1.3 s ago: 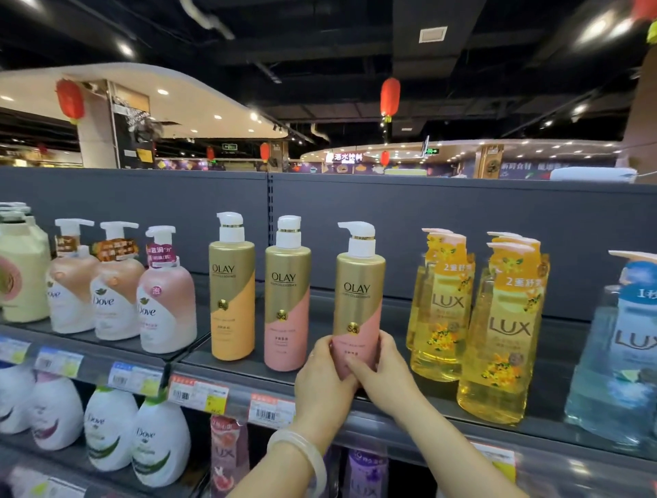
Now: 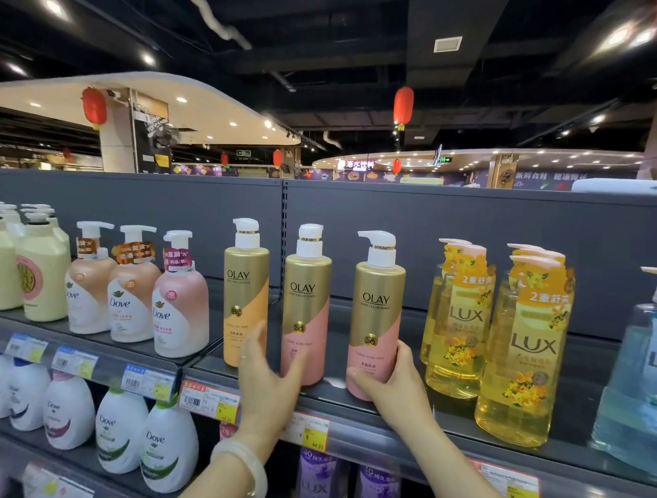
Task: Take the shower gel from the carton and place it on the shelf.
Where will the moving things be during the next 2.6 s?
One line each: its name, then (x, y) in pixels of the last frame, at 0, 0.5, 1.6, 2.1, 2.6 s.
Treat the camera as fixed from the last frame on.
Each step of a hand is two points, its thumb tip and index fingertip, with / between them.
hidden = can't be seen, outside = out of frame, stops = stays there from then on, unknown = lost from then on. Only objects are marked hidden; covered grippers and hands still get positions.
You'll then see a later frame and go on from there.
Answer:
left hand: (306, 348)/(263, 316) (269, 339)/(236, 322) (247, 365)/(223, 347) unknown
right hand: (348, 369)/(382, 334) (345, 372)/(382, 336) (357, 367)/(398, 332) unknown

